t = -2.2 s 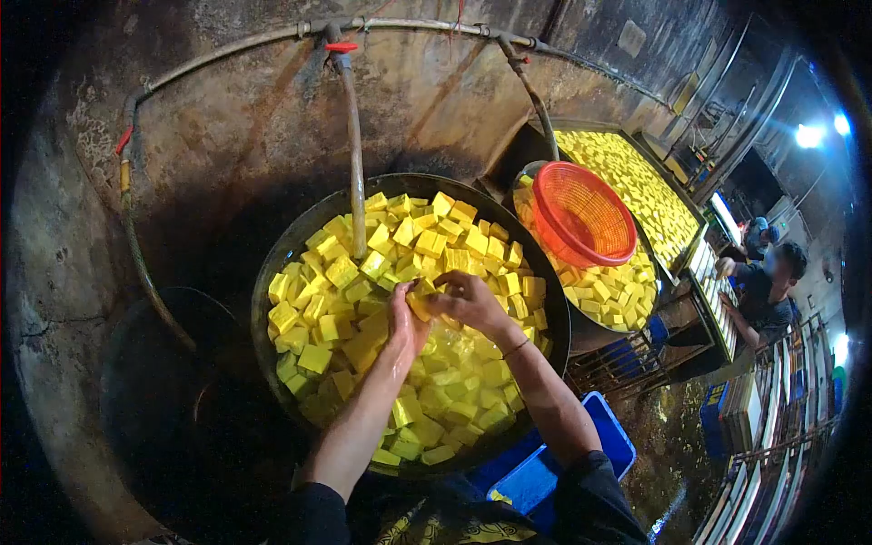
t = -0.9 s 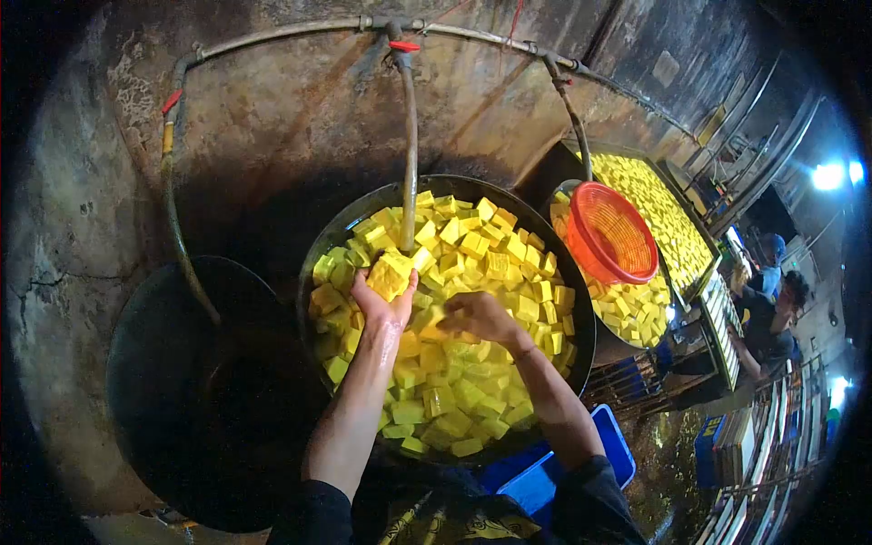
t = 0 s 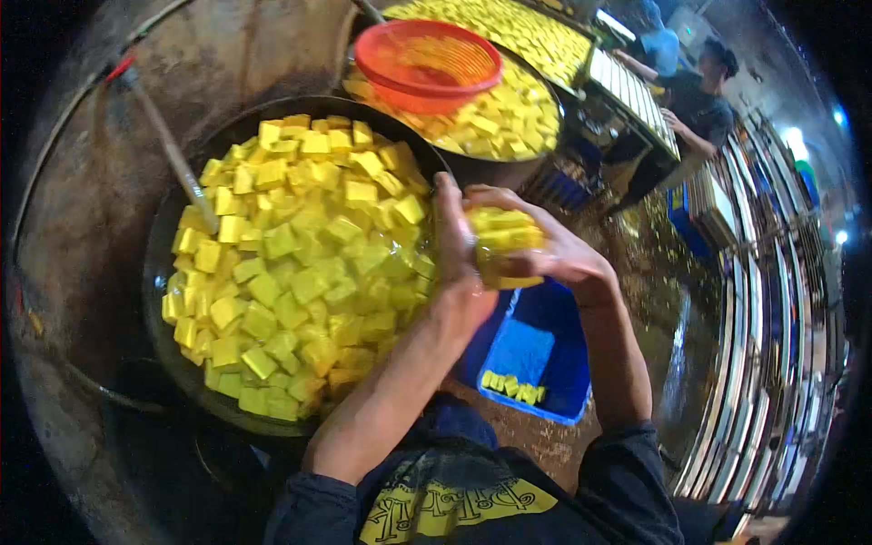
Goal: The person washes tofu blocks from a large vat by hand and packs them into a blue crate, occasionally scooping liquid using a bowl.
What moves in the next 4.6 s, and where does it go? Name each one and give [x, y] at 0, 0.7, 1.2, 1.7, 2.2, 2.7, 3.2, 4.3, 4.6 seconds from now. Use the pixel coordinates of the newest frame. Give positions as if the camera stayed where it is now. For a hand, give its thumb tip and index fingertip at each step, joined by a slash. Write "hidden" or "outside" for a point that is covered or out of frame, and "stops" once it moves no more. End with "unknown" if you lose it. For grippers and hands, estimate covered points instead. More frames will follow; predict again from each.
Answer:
stack of yellow tofu blocks: [504, 245] [493, 378] [495, 375] [495, 375] hidden hidden hidden hidden hidden
stack of yellow tofu blocks: hidden hidden hidden [322, 296] [287, 252] [258, 236] [213, 247] [181, 291] [202, 282]
left hand: [435, 179]/[496, 194] [479, 207]/[452, 178] [382, 334]/[375, 309] [339, 307]/[336, 281] [307, 262]/[297, 250] [263, 228]/[275, 216] [211, 245]/[221, 217] [181, 284]/[186, 261] [221, 261]/[229, 235]
right hand: [514, 267]/[475, 206] [476, 364]/[480, 358] [504, 246]/[508, 226] [358, 251]/[348, 244] [315, 235]/[305, 224] [281, 239]/[289, 222] [259, 224]/[271, 216] [233, 303]/[237, 282] [236, 272]/[250, 249]

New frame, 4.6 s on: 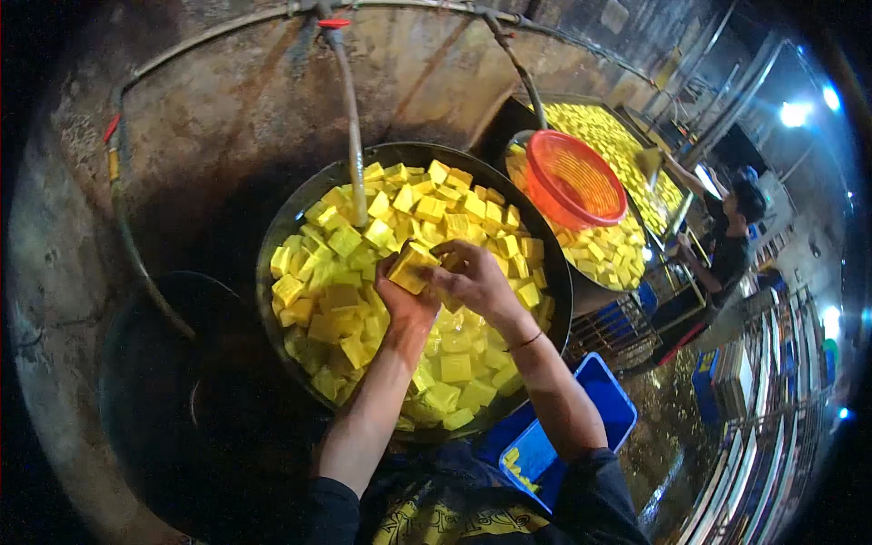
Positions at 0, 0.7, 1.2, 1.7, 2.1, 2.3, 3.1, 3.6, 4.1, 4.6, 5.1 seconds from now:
stack of yellow tofu blocks: [414, 268] [643, 415] [534, 469] [534, 479] [534, 479] [534, 479] hidden hidden hidden hidden hidden
stack of yellow tofu blocks: hidden hidden hidden hidden hidden hidden [468, 279] [469, 258] [410, 240] [341, 242] [394, 244]
left hand: [385, 256]/[408, 241] [619, 382]/[604, 393] [578, 411]/[558, 405] [575, 333]/[563, 309] [458, 374]/[461, 353] [452, 383]/[459, 362] [464, 289]/[470, 278] [452, 245]/[468, 244] [378, 236]/[403, 221] [311, 240]/[329, 220] [359, 239]/[376, 225]
right hand: [430, 276]/[439, 264] [635, 421]/[622, 400] [528, 453]/[536, 464] [531, 450]/[536, 443] [540, 339]/[546, 318] [503, 340]/[502, 319] [496, 263]/[506, 262] [482, 259]/[483, 251] [455, 229]/[449, 217] [388, 263]/[402, 258] [446, 242]/[441, 238]

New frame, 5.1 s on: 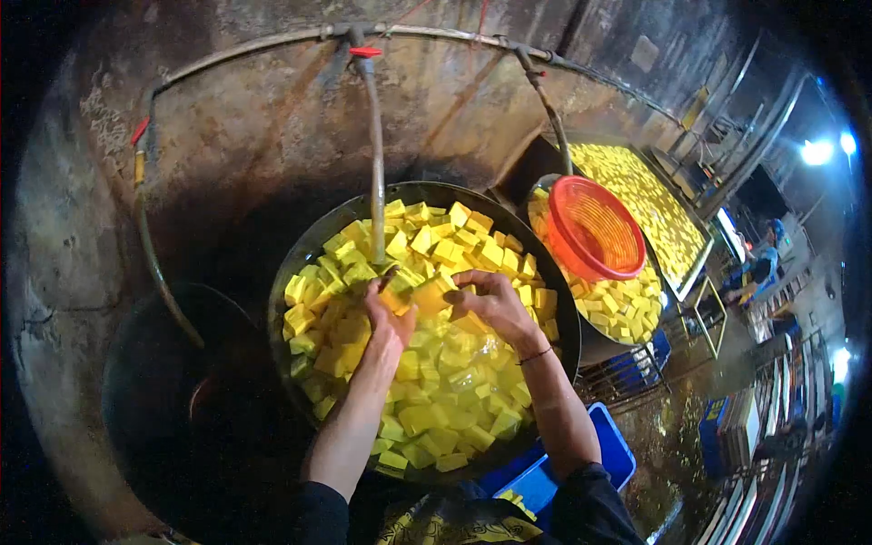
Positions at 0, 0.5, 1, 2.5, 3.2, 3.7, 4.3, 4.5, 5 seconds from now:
stack of yellow tofu blocks: [406, 290] [493, 334] [601, 472] [530, 484] hidden hidden hidden hidden hidden
stack of yellow tofu blocks: hidden hidden hidden [488, 372] [460, 319] [460, 303] [398, 275] [373, 280] [392, 279]
left hand: [374, 278]/[392, 266] [475, 304]/[499, 299] [652, 404]/[639, 373] [476, 377]/[482, 361] [447, 334]/[460, 317] [442, 289]/[459, 289] [368, 269]/[388, 253] [346, 269]/[362, 257] [353, 268]/[374, 252]
right hand: [456, 297]/[452, 290] [494, 330]/[528, 280] [629, 469]/[614, 455] [525, 387]/[522, 378] [493, 309]/[499, 308] [467, 316]/[469, 302] [451, 388]/[447, 362] [458, 369]/[450, 352] [598, 393]/[594, 376]

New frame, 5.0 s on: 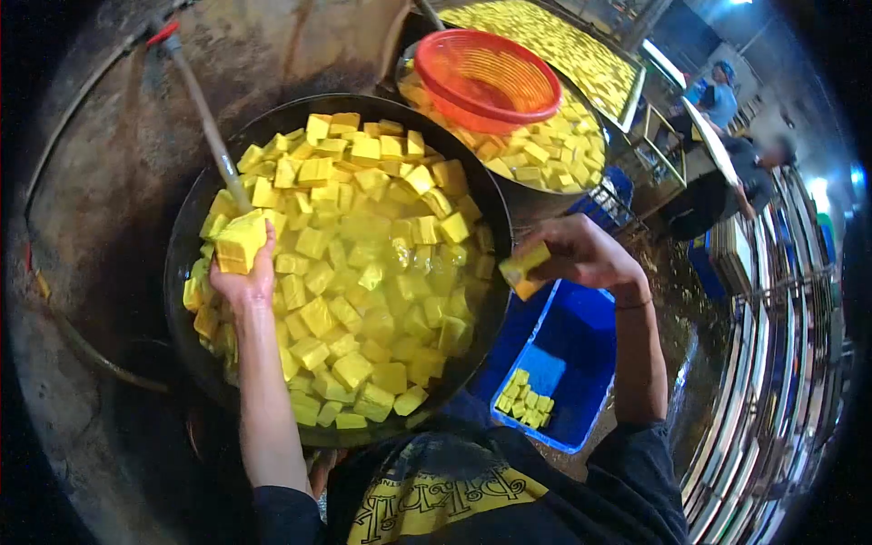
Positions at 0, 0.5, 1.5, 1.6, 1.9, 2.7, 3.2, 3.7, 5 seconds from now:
stack of yellow tofu blocks: [245, 240] [251, 252] [281, 260] [286, 268] [333, 265] [560, 371] [541, 393] [574, 408] hidden
left hand: [215, 248]/[227, 219] [226, 253]/[235, 232] [273, 236]/[285, 222] [282, 238]/[300, 221] [325, 231]/[338, 227] [558, 335]/[541, 334] [572, 315]/[545, 281] [380, 330]/[376, 305] [330, 255]/[314, 235]
right hand: [536, 279]/[523, 256] [398, 256]/[400, 238] [302, 280]/[319, 246] [307, 271]/[319, 237] [332, 263]/[343, 200] [563, 363]/[561, 369] [524, 376]/[524, 372] [536, 314]/[533, 295] [321, 206]/[327, 191]

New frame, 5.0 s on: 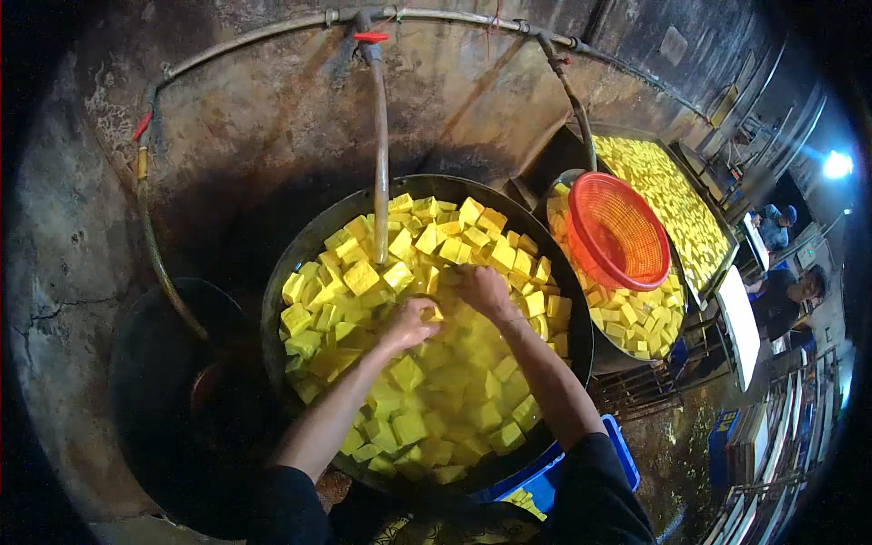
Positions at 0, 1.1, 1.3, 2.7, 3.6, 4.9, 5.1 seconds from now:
stack of yellow tofu blocks: [432, 315] [382, 287] [347, 282] [413, 303] [615, 483] hidden hidden
left hand: [440, 330]/[432, 306] [353, 281]/[373, 264] [317, 278]/[336, 258] [388, 280]/[404, 273] [629, 458]/[602, 443] [490, 433]/[490, 417] [474, 413]/[477, 388]
right hand: [453, 287]/[462, 276] [451, 266]/[446, 252] [449, 253]/[454, 235] [426, 313]/[434, 300] [624, 486]/[615, 472] [531, 364]/[547, 337] [535, 352]/[543, 338]

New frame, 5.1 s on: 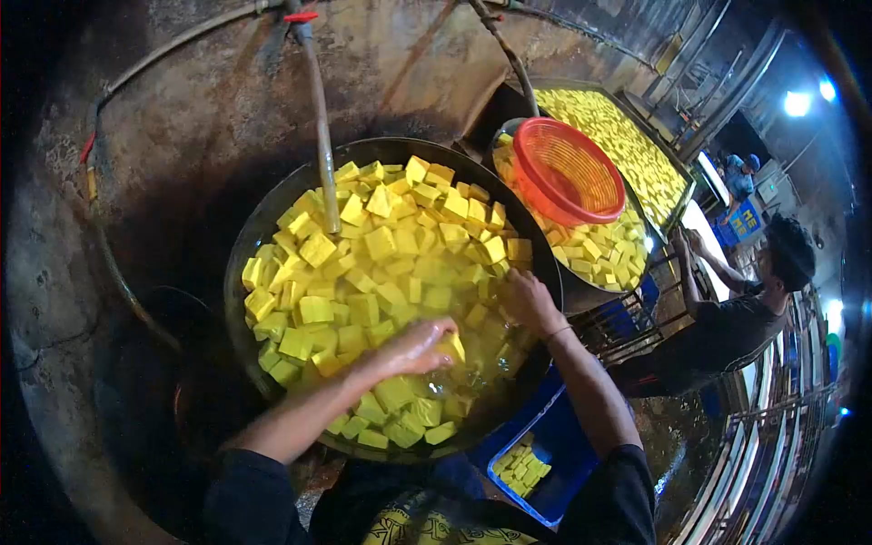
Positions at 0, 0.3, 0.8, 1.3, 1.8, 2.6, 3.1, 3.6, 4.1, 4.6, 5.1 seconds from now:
stack of yellow tofu blocks: [451, 347] [396, 303] [400, 302] [412, 270] [364, 254] [296, 260] [380, 266] [542, 308] [586, 435] [544, 457] hidden
left hand: [454, 364]/[451, 338] [406, 297]/[395, 288] [407, 309]/[399, 293] [393, 252]/[409, 248] [333, 253]/[348, 237] [268, 258]/[280, 239] [351, 251]/[368, 240] [531, 274]/[549, 276] [584, 415]/[561, 419] [593, 425]/[585, 401] [407, 349]/[398, 334]
right hand: [503, 295]/[509, 281] [449, 252]/[457, 242] [422, 247]/[425, 241] [429, 270]/[432, 256] [384, 227]/[394, 217] [369, 294]/[369, 278] [395, 280]/[401, 263] [545, 319]/[579, 246] [592, 432]/[579, 429] [535, 444]/[544, 446] [508, 361]/[506, 337]

